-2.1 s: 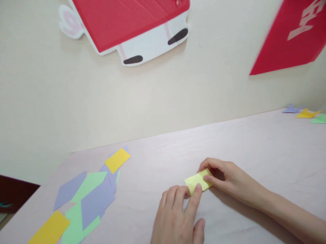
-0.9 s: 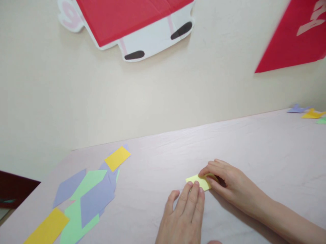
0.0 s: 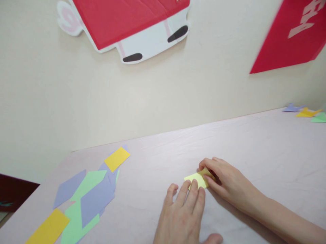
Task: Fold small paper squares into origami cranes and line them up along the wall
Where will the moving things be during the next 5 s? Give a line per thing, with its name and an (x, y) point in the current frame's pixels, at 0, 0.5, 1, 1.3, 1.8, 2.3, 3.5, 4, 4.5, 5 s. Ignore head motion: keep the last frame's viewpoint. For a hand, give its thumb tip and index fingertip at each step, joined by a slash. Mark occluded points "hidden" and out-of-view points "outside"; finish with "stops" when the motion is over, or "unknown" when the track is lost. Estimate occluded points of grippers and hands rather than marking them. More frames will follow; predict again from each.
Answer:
pale yellow origami paper: (199, 180) (200, 180) (199, 180) (201, 180) (201, 182) (200, 181) (186, 167) (183, 167) (183, 174) (190, 175)
left hand: (224, 236)/(203, 190) (225, 233)/(204, 189) (223, 235)/(203, 193) (223, 230)/(207, 191) (207, 222)/(197, 203) (190, 206)/(185, 175) (175, 160)/(175, 166) (177, 161)/(176, 164) (184, 164)/(178, 156) (186, 169)/(187, 171)
right hand: (207, 174)/(201, 176) (206, 183)/(202, 179) (221, 183)/(204, 176) (215, 181)/(205, 176) (212, 183)/(205, 176) (211, 189)/(204, 177) (196, 159)/(192, 151) (196, 165)/(190, 167) (192, 170)/(187, 177) (192, 168)/(190, 173)

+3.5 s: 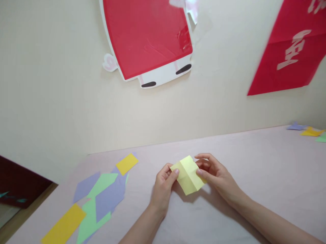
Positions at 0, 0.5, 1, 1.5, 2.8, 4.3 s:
pale yellow origami paper: (187, 175) (185, 175) (185, 181) (191, 182) (193, 173) (192, 186)
left hand: (179, 168)/(178, 174) (180, 169)/(180, 172) (186, 172)/(181, 165) (188, 177)/(189, 179) (190, 177)/(191, 183) (189, 177)/(189, 184)
right hand: (197, 168)/(194, 161) (196, 174)/(191, 175) (193, 179)/(189, 184) (193, 176)/(191, 180) (196, 179)/(198, 188) (192, 179)/(191, 177)

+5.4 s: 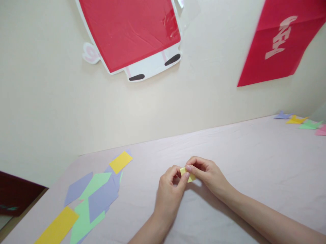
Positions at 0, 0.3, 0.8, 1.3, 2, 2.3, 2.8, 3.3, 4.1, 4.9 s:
pale yellow origami paper: (187, 175) (188, 172) (191, 169) (190, 182) (192, 183) (191, 182) (189, 184) stops
left hand: (188, 173)/(187, 181) (188, 174)/(186, 184) (188, 177)/(190, 185) (181, 194)/(193, 187) (185, 198)/(196, 186) (187, 199)/(197, 192) (187, 200)/(197, 191) (187, 201)/(197, 191) (181, 213)/(192, 194) (185, 215)/(194, 197)
right hand: (185, 167)/(188, 171) (186, 165)/(187, 169) (189, 161)/(189, 167) (191, 170)/(186, 170) (190, 173)/(188, 175) (190, 172)/(187, 170) (191, 176)/(186, 169) (199, 181)/(185, 168) (192, 181)/(192, 185) (185, 176)/(189, 182)

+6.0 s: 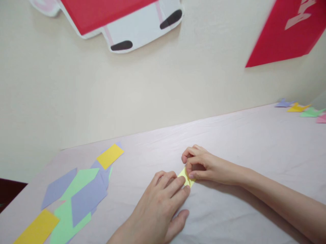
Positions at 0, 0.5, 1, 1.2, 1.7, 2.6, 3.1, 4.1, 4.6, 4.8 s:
pale yellow origami paper: (186, 178) (188, 178) (187, 185) stops
left hand: (185, 210)/(194, 193) (185, 206)/(192, 195) (184, 191)/(188, 196) (183, 191)/(187, 195) (181, 189)/(185, 196) (180, 189)/(183, 193) (179, 187)/(183, 191) (186, 196)/(191, 196) stops
right hand: (187, 176)/(191, 179) (192, 178)/(194, 181) (190, 188)/(191, 192) (189, 187)/(193, 195) (190, 182)/(194, 189) (190, 180)/(194, 186) (189, 179)/(194, 185) (192, 179)/(191, 182) (202, 180)/(190, 181) (204, 180)/(190, 181)

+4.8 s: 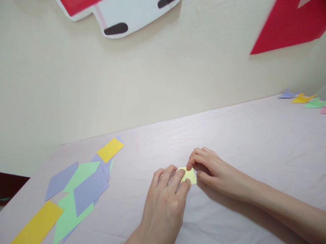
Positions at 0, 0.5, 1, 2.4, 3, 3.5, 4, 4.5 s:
pale yellow origami paper: (187, 176) (187, 175) (187, 176) (181, 179) stops
left hand: (185, 188)/(192, 185) (179, 191)/(191, 181) (184, 183)/(187, 187) (182, 188)/(183, 173) (177, 193)/(183, 186) (180, 184)/(184, 191) (174, 180)/(177, 187) (180, 190)/(183, 188)
right hand: (203, 171)/(190, 173) (199, 175)/(193, 174) (191, 174)/(194, 180) (192, 177)/(186, 180) (187, 178)/(184, 186) (190, 180)/(189, 186) (192, 178)/(193, 185) (192, 178)/(193, 185)

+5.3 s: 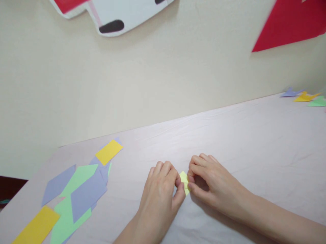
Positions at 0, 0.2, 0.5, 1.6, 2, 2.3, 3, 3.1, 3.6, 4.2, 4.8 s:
left hand: (176, 182)/(179, 189) (175, 180)/(179, 188) (174, 179)/(178, 186) (176, 186)/(185, 183) (176, 186)/(186, 183) (176, 188)/(185, 183) (175, 189)/(185, 183) (176, 188)/(186, 183) (172, 190)/(184, 184) (177, 191)/(186, 183) (170, 177)/(179, 183)
right hand: (192, 180)/(193, 186) (192, 180)/(192, 186) (192, 180)/(192, 186) (194, 183)/(190, 184) (188, 182)/(188, 185) (190, 183)/(188, 185) (202, 183)/(188, 184) (197, 181)/(188, 184) (197, 182)/(188, 184) (198, 184)/(188, 181) (196, 175)/(192, 185)

